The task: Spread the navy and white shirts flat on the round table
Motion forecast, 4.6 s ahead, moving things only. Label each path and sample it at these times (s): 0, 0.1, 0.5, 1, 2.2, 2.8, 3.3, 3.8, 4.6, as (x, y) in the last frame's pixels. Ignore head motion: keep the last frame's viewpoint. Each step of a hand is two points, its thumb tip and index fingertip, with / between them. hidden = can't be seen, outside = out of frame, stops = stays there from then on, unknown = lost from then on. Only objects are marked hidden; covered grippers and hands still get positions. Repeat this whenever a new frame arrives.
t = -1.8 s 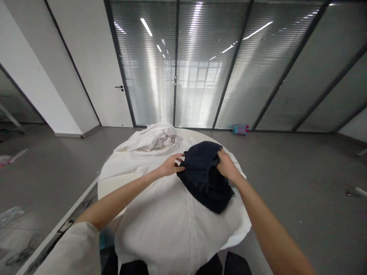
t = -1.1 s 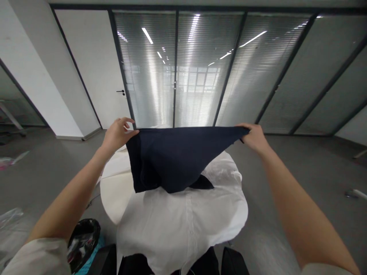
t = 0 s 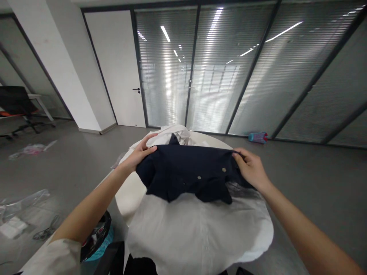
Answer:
navy shirt: (189, 171) (191, 187) (201, 196) (201, 201) (205, 171) (202, 176) (228, 103) (229, 186) (185, 197)
left hand: (159, 148)/(158, 136) (162, 150)/(163, 141) (163, 175)/(167, 168) (165, 196)/(168, 183) (186, 179)/(201, 184) (164, 178)/(163, 185) (163, 121)/(113, 76) (161, 75)/outside (181, 154)/(179, 150)
right hand: (229, 154)/(223, 156) (225, 152)/(221, 155) (208, 171)/(203, 169) (191, 182)/(180, 181) (209, 120)/(214, 125) (232, 137)/(230, 145) unknown

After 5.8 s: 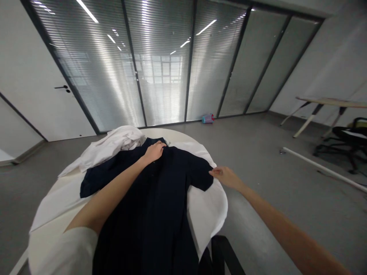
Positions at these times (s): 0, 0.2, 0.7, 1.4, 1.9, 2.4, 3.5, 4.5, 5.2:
navy shirt: (155, 199) (159, 201) (164, 191) (162, 219) (164, 224) (161, 239) (166, 212) (173, 197) (177, 190)
left hand: (163, 148)/(166, 147) (178, 149)/(179, 146) (178, 142)/(176, 138) (124, 195)/(120, 199) outside outside (156, 186)/(158, 186) (154, 143)/(150, 140) (146, 141)/(147, 137)
right hand: (210, 171)/(212, 173) (209, 175)/(210, 174) (213, 145)/(211, 144) (211, 178)/(218, 187) (218, 265)/(203, 248) (256, 197)/(243, 196) (208, 152)/(210, 152) (200, 142)/(202, 144) (203, 144)/(202, 140)

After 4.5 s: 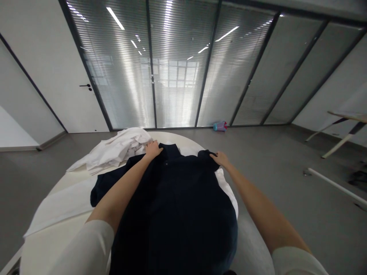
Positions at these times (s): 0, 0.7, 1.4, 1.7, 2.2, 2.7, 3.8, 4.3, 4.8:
navy shirt: (175, 210) (180, 203) (175, 217) (170, 221) (171, 214) stops
white button-up shirt: (120, 148) (120, 148) (120, 148) (120, 148) (127, 143) (116, 132) (150, 184) (155, 214) (147, 225)
left hand: (161, 149)/(158, 144) (153, 146)/(154, 142) (109, 188)/(104, 174) (91, 189)/(90, 172) (122, 140)/(120, 132) (99, 81)/(100, 78) (52, 239)/(79, 215) (63, 255)/(74, 235) unknown
right hand: (211, 153)/(213, 155) (214, 156)/(213, 151) (166, 188)/(167, 175) (160, 191)/(163, 178) (159, 191)/(162, 178) (160, 190)/(162, 178) (199, 158)/(201, 153) (214, 186)/(219, 184) (156, 194)/(145, 188)

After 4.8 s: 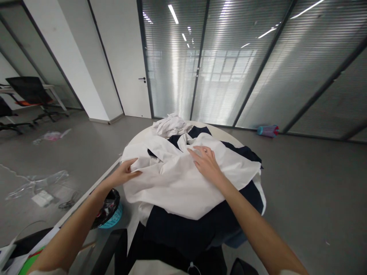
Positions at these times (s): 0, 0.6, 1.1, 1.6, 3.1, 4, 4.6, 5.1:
white button-up shirt: (186, 180) (191, 193) (192, 198) (197, 181) (194, 195) (196, 177) (190, 185) (188, 182)
right hand: (197, 160)/(189, 155) (257, 197)/(254, 198) (201, 170)/(203, 168) (301, 154)/(299, 154) (236, 158)/(238, 158) (233, 127)/(234, 130) (262, 158)/(259, 156) (277, 177)/(273, 180)

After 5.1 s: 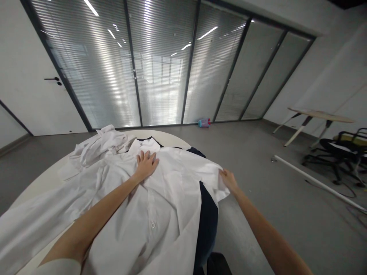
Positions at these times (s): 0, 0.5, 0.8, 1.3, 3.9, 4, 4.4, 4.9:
white button-up shirt: (146, 206) (149, 205) (144, 211) (144, 211) (145, 231) (145, 232) (139, 234) (147, 229)
left hand: (157, 161)/(155, 154) (152, 160)/(150, 153) (133, 187)/(130, 190) outside outside outside outside outside
right hand: (218, 169)/(216, 172) (212, 157)/(211, 153) (206, 173)/(205, 173) outside/(158, 242) (189, 214)/(188, 212) stops

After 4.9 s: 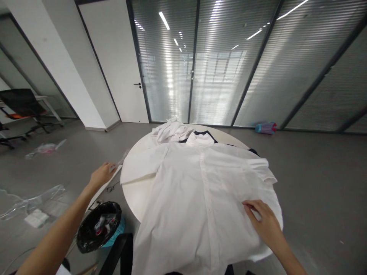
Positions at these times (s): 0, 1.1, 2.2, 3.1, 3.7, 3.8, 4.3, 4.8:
white button-up shirt: (201, 202) (199, 189) (203, 187) stops
left hand: (116, 168)/(116, 167) (189, 142)/(188, 141) (206, 158)/(207, 150) (207, 161)/(207, 153) (189, 171)/(193, 158) (181, 168)/(184, 156) (153, 158)/(155, 152) (183, 172)/(187, 162)
right hand: (245, 206)/(243, 205) (212, 144)/(212, 143) (250, 146)/(247, 148) (253, 148)/(252, 146) (230, 151)/(233, 148) (230, 151)/(233, 148) (227, 150)/(231, 147) (200, 167)/(203, 168)

